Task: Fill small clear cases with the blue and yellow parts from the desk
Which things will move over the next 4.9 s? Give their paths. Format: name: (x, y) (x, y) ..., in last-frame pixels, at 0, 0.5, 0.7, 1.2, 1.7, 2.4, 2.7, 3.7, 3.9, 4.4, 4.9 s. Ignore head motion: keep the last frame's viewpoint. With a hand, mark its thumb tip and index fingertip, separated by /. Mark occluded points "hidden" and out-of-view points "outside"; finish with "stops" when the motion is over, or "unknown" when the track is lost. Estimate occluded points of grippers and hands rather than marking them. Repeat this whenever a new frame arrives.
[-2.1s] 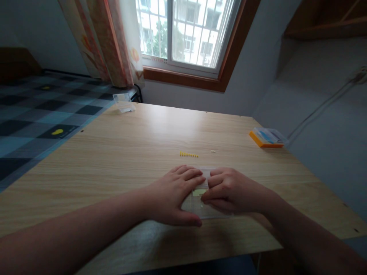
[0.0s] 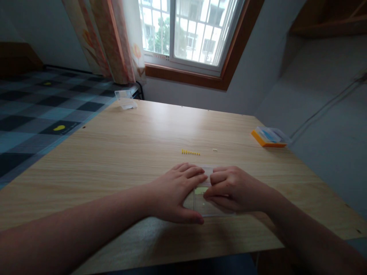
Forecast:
small pale yellow part: (204, 204) (204, 204) (204, 204) (204, 204) (204, 197) (203, 196) (202, 195) (203, 192) hidden hidden hidden
right hand: (211, 198)/(210, 203) (210, 197)/(210, 203) (210, 197)/(210, 203) (211, 208)/(209, 214) (212, 199)/(212, 206) (211, 198)/(211, 203) (211, 199)/(210, 205) (219, 170)/(216, 171) (233, 142)/(229, 140) (216, 149)/(213, 148) (217, 156)/(214, 158)

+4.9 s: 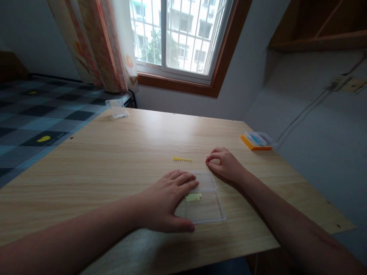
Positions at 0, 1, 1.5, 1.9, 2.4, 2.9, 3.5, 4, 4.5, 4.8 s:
small pale yellow part: (206, 161) (198, 206) (200, 206) (198, 204) (195, 202) (195, 201) (195, 201) (195, 200) hidden hidden
right hand: (209, 162)/(206, 165) (203, 209)/(204, 215) (210, 211)/(208, 217) (207, 209)/(205, 215) (205, 205)/(205, 212) (204, 202)/(202, 209) (204, 203)/(203, 210) (205, 200)/(203, 207) (210, 203)/(212, 209) (208, 202)/(213, 209)

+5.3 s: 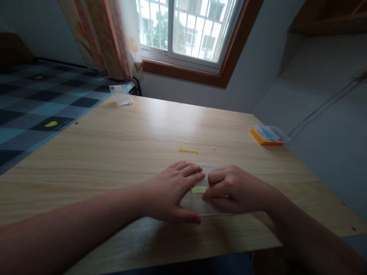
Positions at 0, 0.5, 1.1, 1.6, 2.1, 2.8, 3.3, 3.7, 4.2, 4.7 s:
right hand: (212, 199)/(211, 205) (210, 198)/(209, 205) (218, 194)/(212, 199) (213, 198)/(208, 205) (214, 197)/(208, 204) (218, 191)/(213, 197) (215, 191)/(213, 198) (216, 197)/(215, 203) (215, 197)/(216, 203) (216, 193)/(219, 199)

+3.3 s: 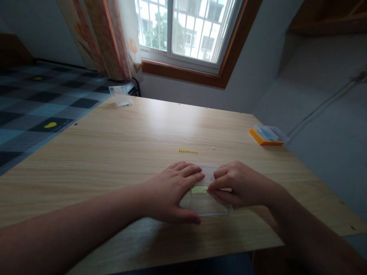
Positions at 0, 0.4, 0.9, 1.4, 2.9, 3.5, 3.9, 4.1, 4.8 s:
small pale yellow part: (214, 148) (214, 148) (214, 148) (214, 148) (213, 147) (216, 149) (211, 192) (208, 194) (207, 192)
right hand: (215, 191)/(213, 198) (216, 197)/(215, 203) (215, 197)/(216, 203) (216, 193)/(219, 199) (215, 148)/(212, 148) (217, 151)/(215, 153) (218, 196)/(221, 203) (215, 196)/(221, 203) (216, 194)/(215, 201)

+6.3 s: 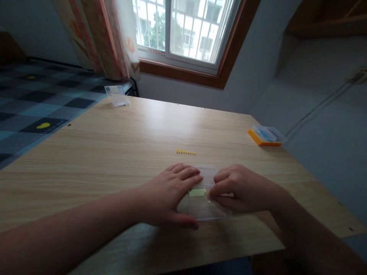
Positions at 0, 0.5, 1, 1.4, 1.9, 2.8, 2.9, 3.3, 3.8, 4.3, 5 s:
small pale yellow part: (209, 201) (208, 200) (204, 195) (205, 195) (205, 195) (205, 195) hidden hidden hidden hidden hidden
left hand: (197, 231)/(204, 182) (199, 231)/(205, 182) (199, 230)/(205, 182) (200, 232)/(206, 183) (200, 231)/(206, 183) (199, 230)/(205, 182) (199, 230)/(205, 182) (198, 230)/(206, 182) (197, 233)/(204, 181) (196, 231)/(203, 180) (199, 227)/(209, 168)
right hand: (217, 199)/(215, 205) (218, 201)/(218, 208) (213, 198)/(211, 203) (214, 198)/(213, 205) (215, 195)/(210, 201) (215, 199)/(216, 206) (216, 199)/(215, 205) (215, 195)/(217, 202) (215, 193)/(217, 200) (209, 159)/(203, 153) (219, 166)/(217, 167)

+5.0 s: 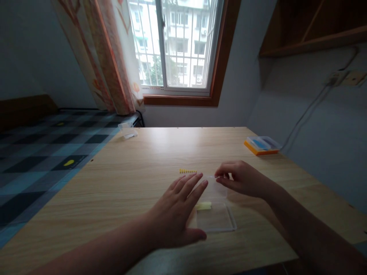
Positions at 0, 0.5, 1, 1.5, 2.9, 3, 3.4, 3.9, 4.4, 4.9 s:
clear hinged plastic case: (213, 205) (215, 211) (216, 212) (216, 212) (273, 151) (279, 144) (274, 136) (270, 137) (276, 137) (276, 137)
left hand: (208, 242)/(209, 183) (204, 230)/(211, 198) (206, 231)/(208, 214) (203, 224)/(209, 215) (191, 188)/(190, 190) (191, 189)/(190, 189) (191, 190)/(191, 189) (193, 193)/(193, 194) (188, 188)/(190, 187) (129, 143)/(128, 140)
right hand: (219, 180)/(218, 181) (224, 207)/(224, 199) (229, 227)/(224, 220) (225, 228)/(219, 222) (271, 161)/(272, 152) (276, 150)/(278, 143) (273, 139)/(277, 131) (268, 140)/(274, 129) (253, 169)/(252, 154) (212, 182)/(206, 165)

